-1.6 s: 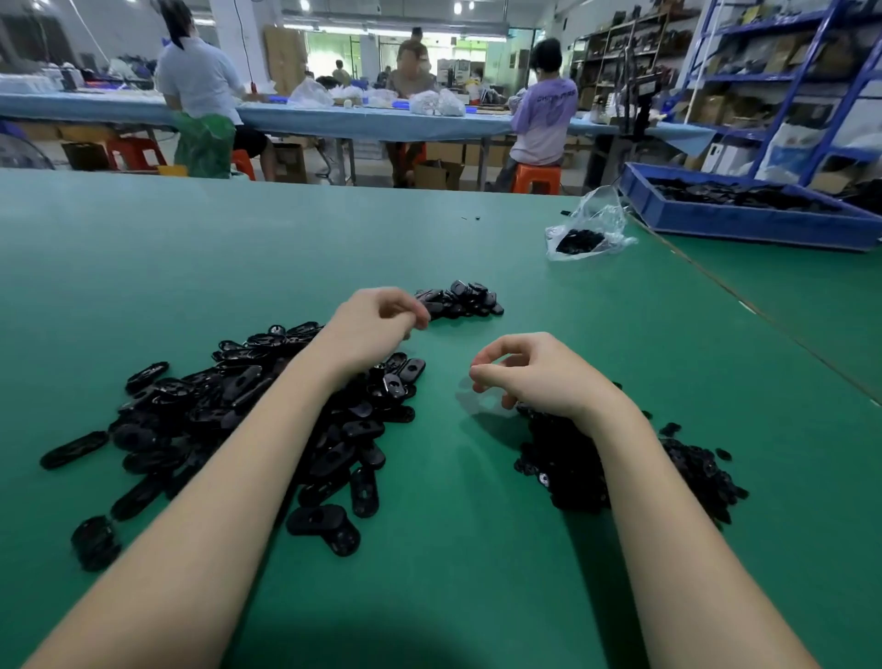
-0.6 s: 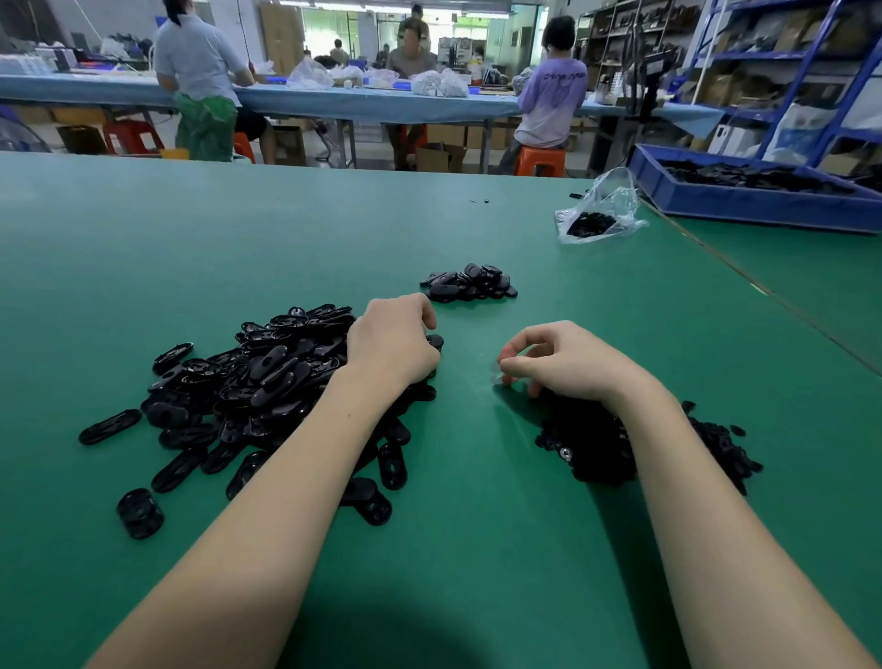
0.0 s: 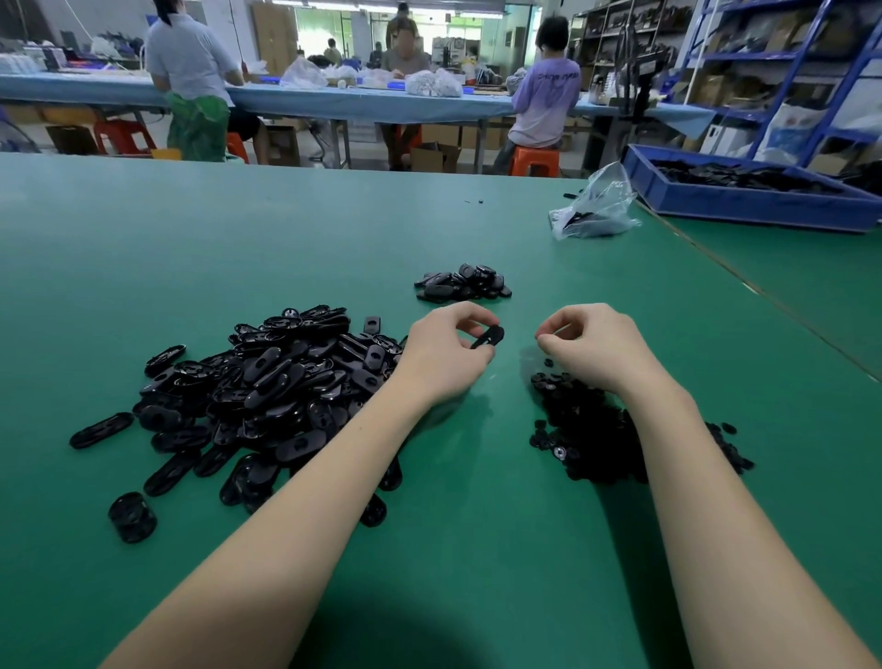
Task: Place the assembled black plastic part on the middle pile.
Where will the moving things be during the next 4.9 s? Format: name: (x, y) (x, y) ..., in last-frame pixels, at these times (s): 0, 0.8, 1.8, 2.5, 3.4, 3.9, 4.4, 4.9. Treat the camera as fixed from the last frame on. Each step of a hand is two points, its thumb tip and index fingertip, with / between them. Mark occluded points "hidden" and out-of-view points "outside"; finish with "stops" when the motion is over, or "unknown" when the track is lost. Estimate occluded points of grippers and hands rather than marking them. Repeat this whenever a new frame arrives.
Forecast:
black oval plastic part: (488, 338) (479, 341) (487, 331) (486, 336) (479, 335) (475, 337) (479, 338) (462, 265)
left hand: (490, 343)/(500, 323) (483, 364)/(486, 318) (488, 345)/(486, 315) (487, 352)/(487, 326) (484, 348)/(481, 331) (479, 354)/(477, 336) (471, 343)/(474, 329) (457, 257)/(448, 244)
right hand: (544, 336)/(537, 340) (511, 345)/(512, 344) (496, 335)/(499, 336) (490, 333)/(508, 325) (489, 340)/(499, 341) (485, 343)/(499, 345) (493, 332)/(499, 335) (503, 332)/(504, 338)

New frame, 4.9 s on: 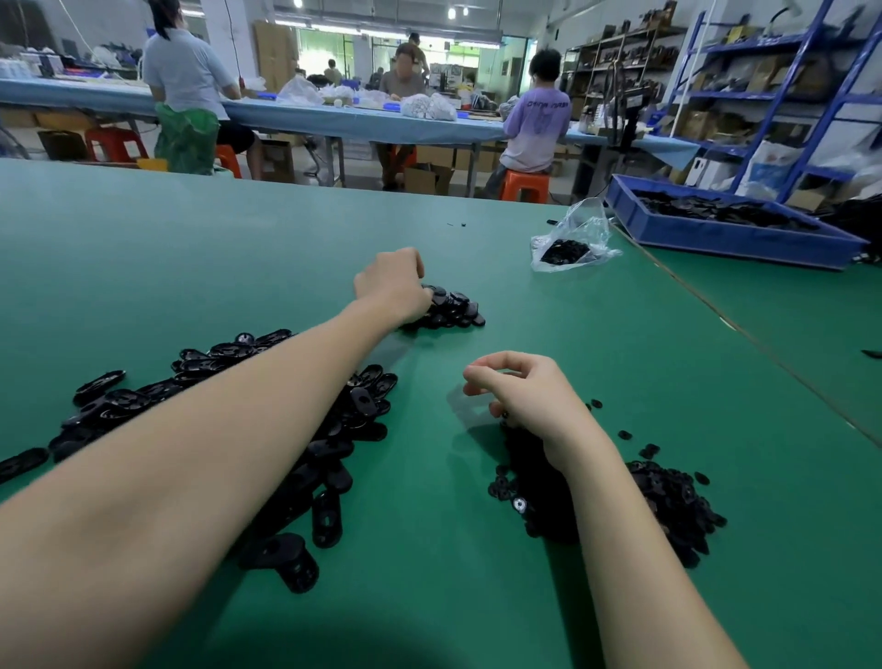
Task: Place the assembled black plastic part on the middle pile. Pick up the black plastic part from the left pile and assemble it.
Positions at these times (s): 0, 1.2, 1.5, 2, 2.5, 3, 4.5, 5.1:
black oval plastic part: hidden hidden hidden (428, 361) (467, 380) (456, 371) (461, 368) (447, 373)
left hand: (428, 284)/(420, 271) (398, 380)/(401, 369) (391, 374)/(402, 376) (419, 342)/(442, 336) (447, 380)/(461, 366) (440, 386)/(447, 364) (450, 369)/(458, 357) (445, 385)/(451, 371)
right hand: (468, 368)/(469, 374) (431, 381)/(428, 387) (440, 370)/(437, 376) (512, 367)/(496, 378) (506, 408)/(507, 407) (476, 373)/(477, 371) (462, 364)/(484, 351) (455, 376)/(463, 376)

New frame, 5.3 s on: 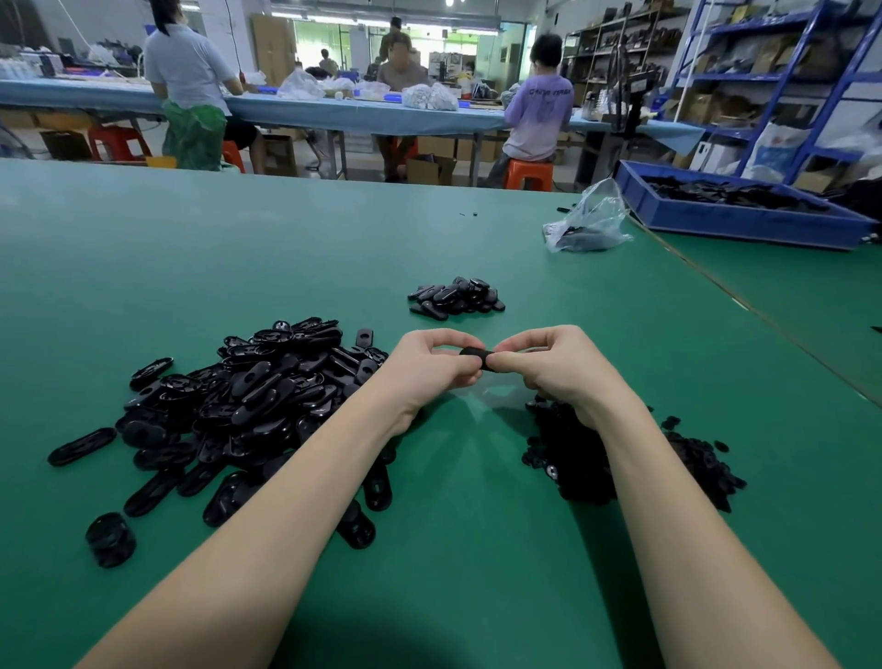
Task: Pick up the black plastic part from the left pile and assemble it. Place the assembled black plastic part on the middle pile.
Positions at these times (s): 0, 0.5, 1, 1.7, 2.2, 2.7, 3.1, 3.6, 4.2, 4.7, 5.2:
black oval plastic part: (477, 357) (472, 355) (472, 343) (438, 275) hidden hidden hidden hidden hidden hidden hidden
black oval plastic part: hidden hidden hidden hidden hidden hidden (446, 332) (480, 352) (480, 341) (488, 344) (492, 346)
left hand: (476, 368)/(482, 354) (473, 368)/(477, 355) (475, 356)/(479, 339) (442, 267)/(434, 267) (437, 280)/(435, 283) (415, 349)/(404, 332) (444, 333)/(455, 317) (475, 357)/(483, 336) (479, 354)/(474, 329) (482, 349)/(488, 330) (485, 347)/(498, 329)
right hand: (486, 361)/(493, 362) (483, 358)/(491, 363) (480, 346)/(490, 351) (488, 345)/(487, 350) (484, 351)/(483, 357) (483, 349)/(482, 354) (501, 343)/(498, 351) (525, 401)/(528, 399) (502, 352)/(497, 347) (495, 345)/(498, 335) (493, 345)/(510, 329)

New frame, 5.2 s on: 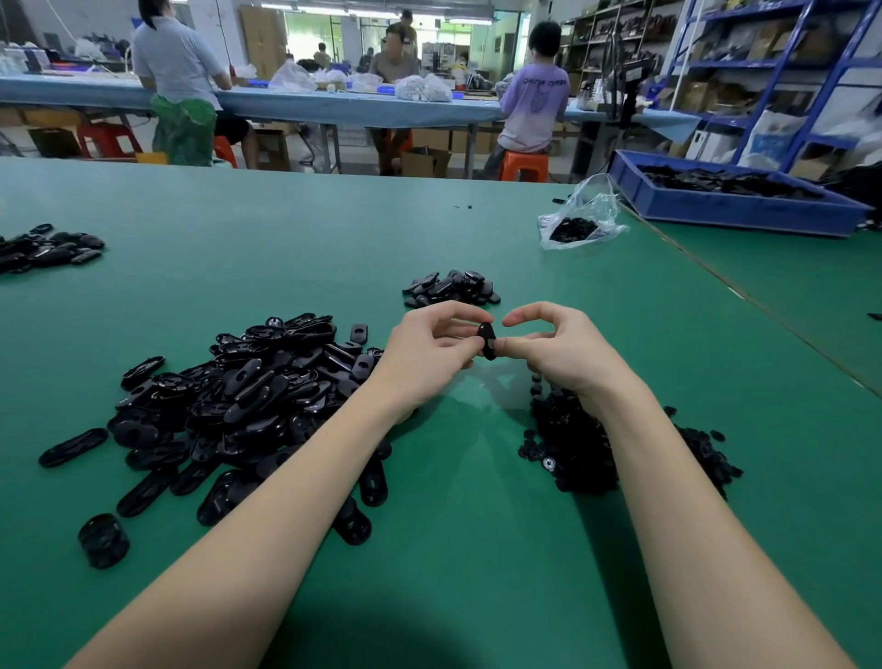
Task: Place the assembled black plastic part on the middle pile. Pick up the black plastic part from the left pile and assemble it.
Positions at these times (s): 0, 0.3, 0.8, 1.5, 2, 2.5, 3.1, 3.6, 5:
black oval plastic part: (487, 339) (485, 339) (480, 341) (471, 343) (472, 348) (477, 340) (466, 331) (446, 269) hidden
left hand: (480, 340)/(492, 322) (481, 341)/(492, 323) (478, 351)/(472, 334) (471, 356)/(472, 343) (473, 360)/(473, 350) (480, 354)/(477, 339) (461, 340)/(462, 329) (448, 268)/(438, 268) (416, 313)/(424, 314)
right hand: (488, 338)/(505, 322) (487, 337)/(499, 325) (481, 333)/(493, 343) (479, 347)/(488, 349) (480, 353)/(490, 354) (485, 345)/(496, 347) (489, 329)/(491, 329) (495, 342)/(495, 347) (508, 347)/(505, 354)

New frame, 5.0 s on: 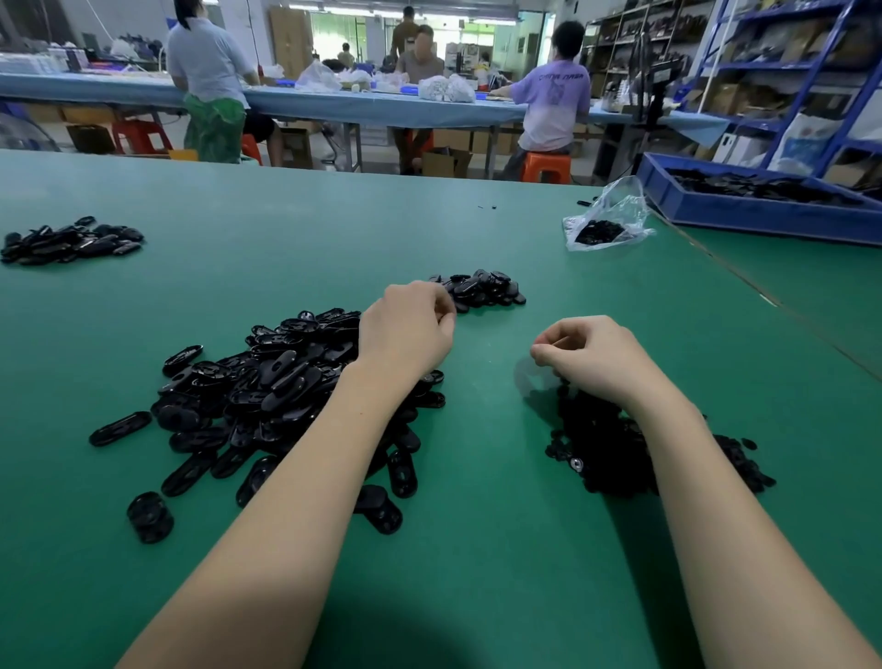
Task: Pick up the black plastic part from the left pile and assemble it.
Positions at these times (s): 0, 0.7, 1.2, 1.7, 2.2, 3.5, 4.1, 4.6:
left hand: (446, 311)/(453, 313) (495, 350)/(500, 331) (510, 351)/(506, 331) (501, 345)/(502, 322) (505, 346)/(507, 322) (501, 361)/(504, 346) (502, 366)/(503, 350) (500, 353)/(500, 340)
right hand: (536, 347)/(533, 354) (576, 372)/(561, 371) (515, 331)/(515, 336) (518, 339)/(522, 334) (506, 340)/(514, 339) (507, 352)/(513, 355) stops

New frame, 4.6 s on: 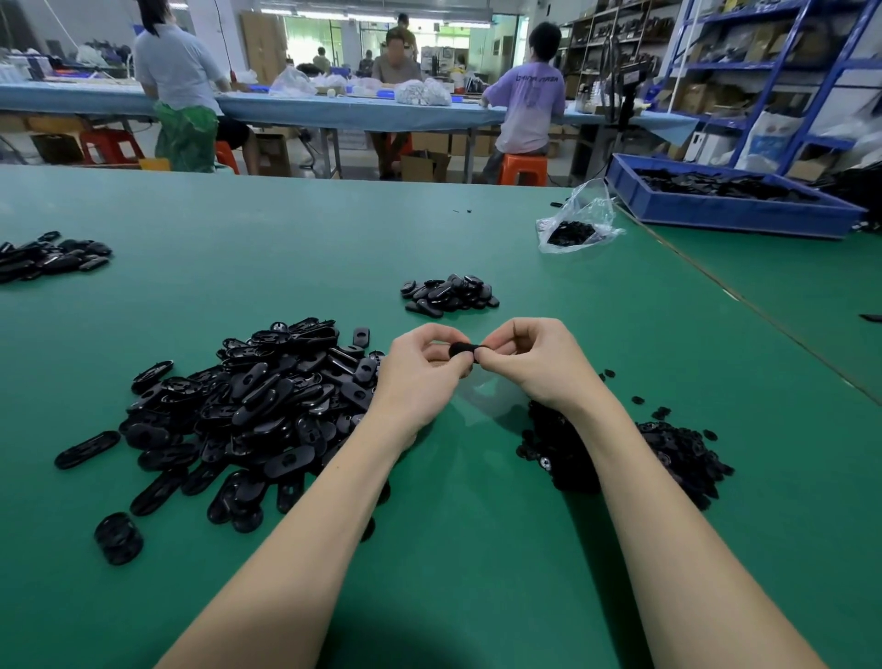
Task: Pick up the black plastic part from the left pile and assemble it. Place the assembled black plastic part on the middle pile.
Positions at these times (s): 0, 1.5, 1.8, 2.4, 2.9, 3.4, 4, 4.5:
black oval plastic part: hidden hidden hidden (415, 353) (472, 356) stops
left hand: (470, 357)/(470, 345) (427, 349)/(443, 354) (380, 368)/(415, 375) (417, 355)/(424, 350) (468, 352)/(477, 338) (461, 361)/(468, 341) (465, 361)/(474, 334) (475, 357)/(475, 335)
right hand: (475, 353)/(485, 355) (483, 351)/(482, 357) (479, 358)/(480, 365) (487, 356)/(488, 363) (537, 375)/(531, 376) (527, 385)/(531, 387) (519, 378)/(523, 374) (526, 375)/(530, 377)

